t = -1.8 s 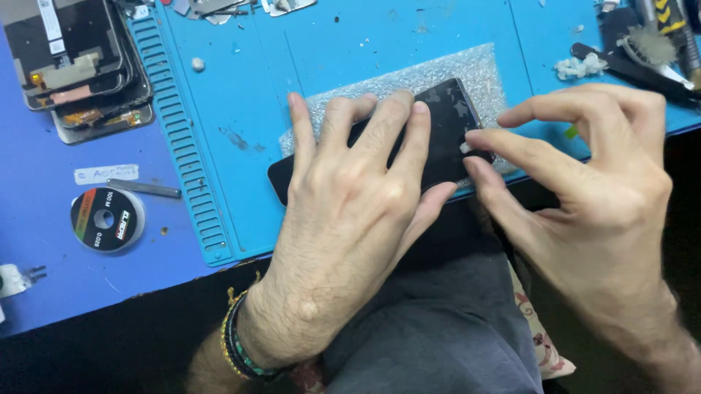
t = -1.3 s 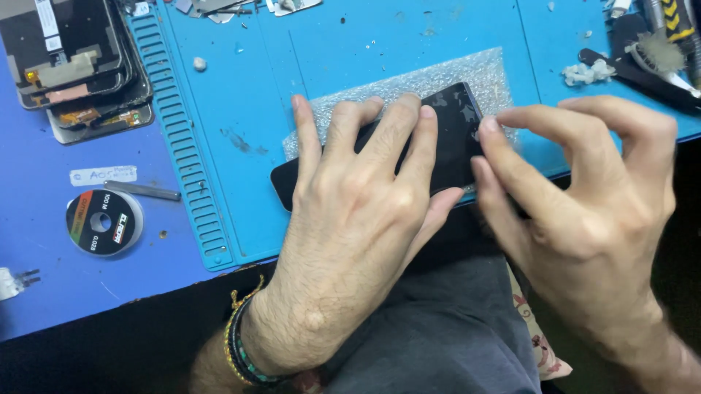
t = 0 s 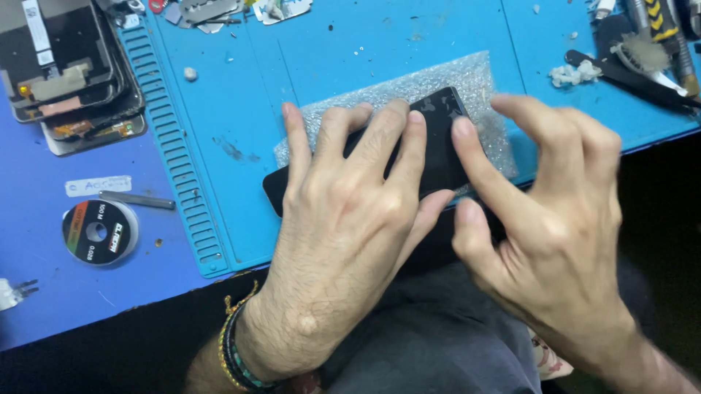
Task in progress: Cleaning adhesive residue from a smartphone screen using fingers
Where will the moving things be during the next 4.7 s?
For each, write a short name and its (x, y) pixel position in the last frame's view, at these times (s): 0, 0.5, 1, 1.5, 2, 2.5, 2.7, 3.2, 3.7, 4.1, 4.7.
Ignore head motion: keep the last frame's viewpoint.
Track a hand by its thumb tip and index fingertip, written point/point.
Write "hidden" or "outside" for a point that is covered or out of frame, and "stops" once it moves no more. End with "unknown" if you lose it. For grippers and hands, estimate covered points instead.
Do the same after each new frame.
right hand: (471, 193)/(457, 127) (490, 200)/(465, 136) (498, 208)/(463, 149) (512, 189)/(472, 144) (498, 186)/(469, 132) (476, 186)/(456, 126) (497, 192)/(470, 137) (482, 206)/(468, 141) (483, 205)/(470, 141) (483, 215)/(466, 155) (499, 207)/(467, 147)

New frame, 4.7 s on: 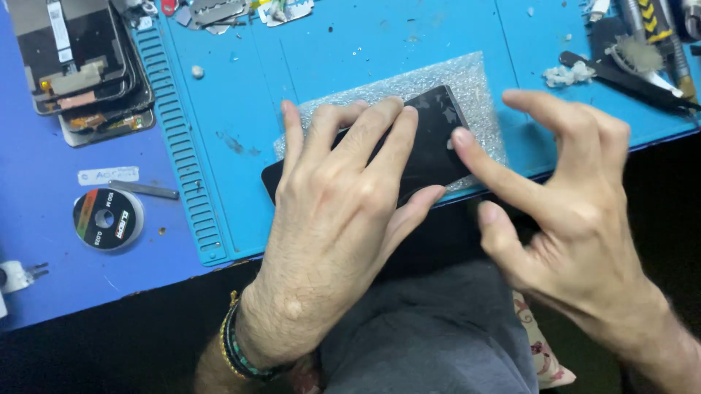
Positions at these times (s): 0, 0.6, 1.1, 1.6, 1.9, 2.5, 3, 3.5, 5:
small gray adhesive wad: (450, 143) (470, 161) (456, 159) (461, 166) (463, 171) (468, 179) (491, 161) hidden hidden
left hand: (438, 200)/(410, 112) (435, 198)/(408, 91) (438, 200)/(410, 87) (439, 196)/(431, 105) (438, 199)/(424, 94) (442, 188)/(418, 92) (441, 198)/(408, 89) (439, 198)/(412, 83) (441, 198)/(406, 85)
right hand: (484, 203)/(454, 146) (521, 187)/(501, 162) (463, 191)/(459, 145) (469, 193)/(461, 147) (477, 230)/(468, 169) (482, 167)/(476, 170) (506, 153)/(497, 153) (482, 200)/(469, 154) (468, 185)/(452, 125)

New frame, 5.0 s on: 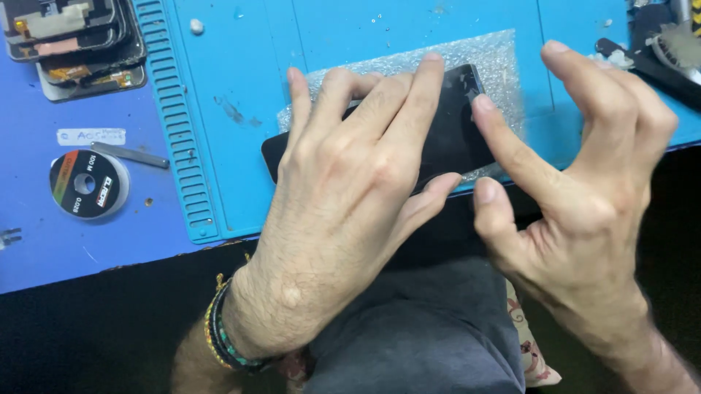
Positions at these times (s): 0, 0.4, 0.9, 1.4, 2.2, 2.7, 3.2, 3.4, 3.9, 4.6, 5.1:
small gray adhesive wad: hidden (475, 126) (476, 124) (476, 130) hidden hidden hidden (503, 106) (501, 108) (495, 106) (498, 134)
left hand: (453, 186)/(431, 53) (454, 186)/(429, 52) (453, 185)/(434, 47) (451, 187)/(433, 49) (452, 188)/(439, 53) (451, 188)/(440, 48) (451, 190)/(446, 51) (451, 188)/(448, 49) (450, 184)/(445, 46) stops
right hand: (488, 173)/(476, 106) (485, 179)/(480, 115) (499, 202)/(479, 121) (503, 190)/(480, 127) (483, 183)/(482, 104) (484, 192)/(482, 111) (493, 207)/(489, 107) (478, 196)/(475, 99) (485, 201)/(473, 106) (469, 189)/(465, 97) (527, 243)/(503, 167)

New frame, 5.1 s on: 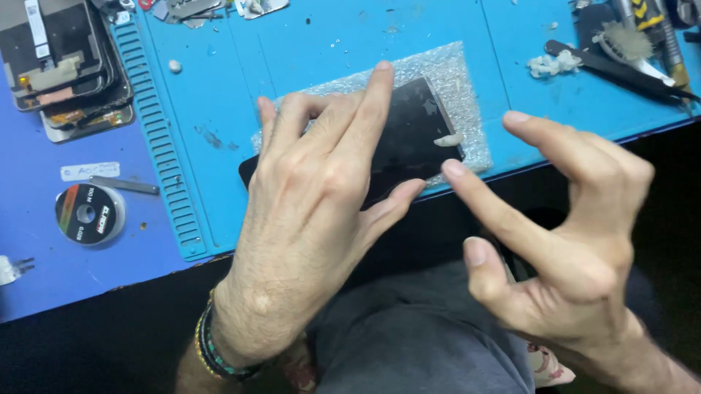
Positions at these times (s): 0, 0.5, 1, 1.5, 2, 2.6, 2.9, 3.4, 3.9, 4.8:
black smartphone screen: (398, 140) (399, 141) (401, 139) (402, 140) (394, 144) (366, 151) (361, 150) (361, 150) (362, 154) (361, 156)
small gray adhesive wad: (448, 140) (426, 106) (445, 134) (443, 144) (449, 160) (414, 123) (398, 127) (397, 136) (393, 134) (403, 141)
left hand: (416, 189)/(382, 67) (419, 191)/(380, 64) (419, 192)/(378, 62) (420, 187)/(378, 66) (416, 198)/(360, 63) (398, 207)/(292, 45) (393, 202)/(286, 45) (391, 205)/(287, 45) (397, 209)/(282, 43) (400, 207)/(280, 52)
right hand: (474, 239)/(454, 171) (434, 189)/(426, 118) (426, 209)/(423, 132) (458, 202)/(426, 151) (451, 163)/(457, 150) (419, 106)/(410, 106) (410, 177)/(401, 110) (422, 202)/(407, 134) (410, 187)/(400, 122) (427, 201)/(405, 142)

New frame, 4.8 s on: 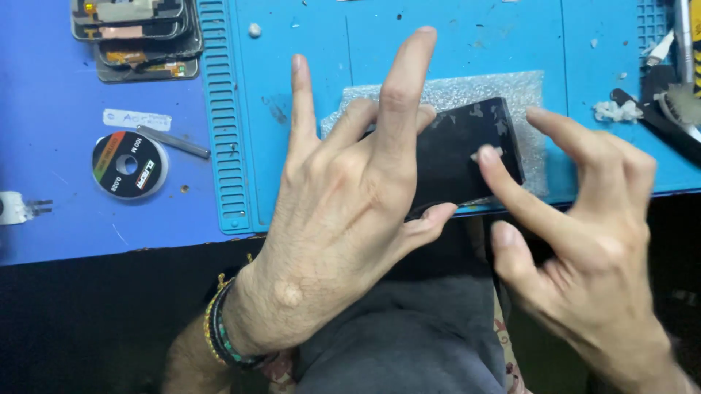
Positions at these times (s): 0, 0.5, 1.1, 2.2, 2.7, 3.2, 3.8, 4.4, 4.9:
black smartphone screen: (444, 161) (437, 164) (405, 163) (404, 182) (405, 180) (402, 176) (409, 168) (407, 171) (407, 163)
small gray adhesive wad: (484, 154) (514, 157) (421, 176) (420, 153) (420, 153) (406, 160) (429, 179) (436, 171) (450, 152)
left hand: (451, 216)/(420, 43) (445, 221)/(399, 58) (424, 217)/(364, 60) (430, 221)/(364, 61) (418, 224)/(365, 62) (429, 225)/(356, 68) (424, 225)/(363, 67) (419, 226)/(365, 67) (421, 230)/(362, 63)
right hand: (500, 216)/(483, 156) (530, 152)/(528, 147) (450, 228)/(427, 164) (415, 223)/(397, 144) (420, 213)/(397, 146) (412, 211)/(407, 135) (447, 251)/(439, 174) (449, 176)/(441, 160) (473, 151)/(462, 141)

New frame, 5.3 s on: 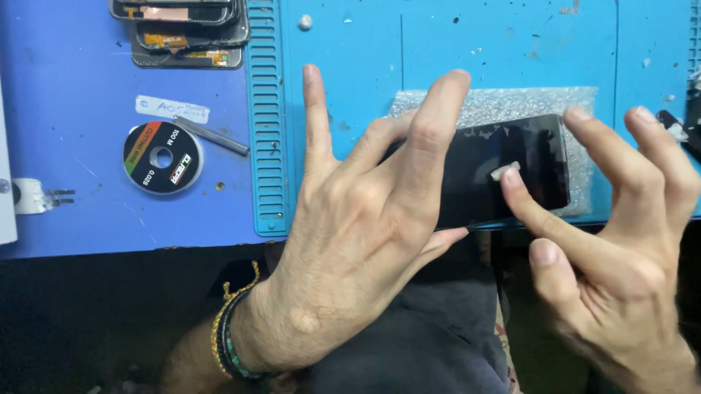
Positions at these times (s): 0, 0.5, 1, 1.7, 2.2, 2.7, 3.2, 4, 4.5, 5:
black smartphone screen: (467, 177) (466, 179) (470, 178) (485, 170) stops
small gray adhesive wad: (503, 171) (495, 172) (499, 176) (509, 142) (505, 132) (506, 132) (508, 137) (504, 125) stops
left hand: (462, 240)/(455, 77) (462, 243)/(458, 82) (465, 248)/(466, 84) (471, 236)/(473, 93) (478, 232)/(466, 94) (484, 230)/(462, 103) (489, 222)/(454, 109) (490, 231)/(460, 93) (493, 230)/(460, 98) (496, 228)/(463, 95)
right hand: (543, 242)/(505, 177) (534, 237)/(505, 173) (531, 193)/(515, 164) (545, 223)/(516, 147) (525, 202)/(511, 128) (537, 199)/(513, 133) (554, 200)/(516, 139) (537, 182)/(506, 116) (543, 180)/(505, 120) (545, 182)/(509, 121)

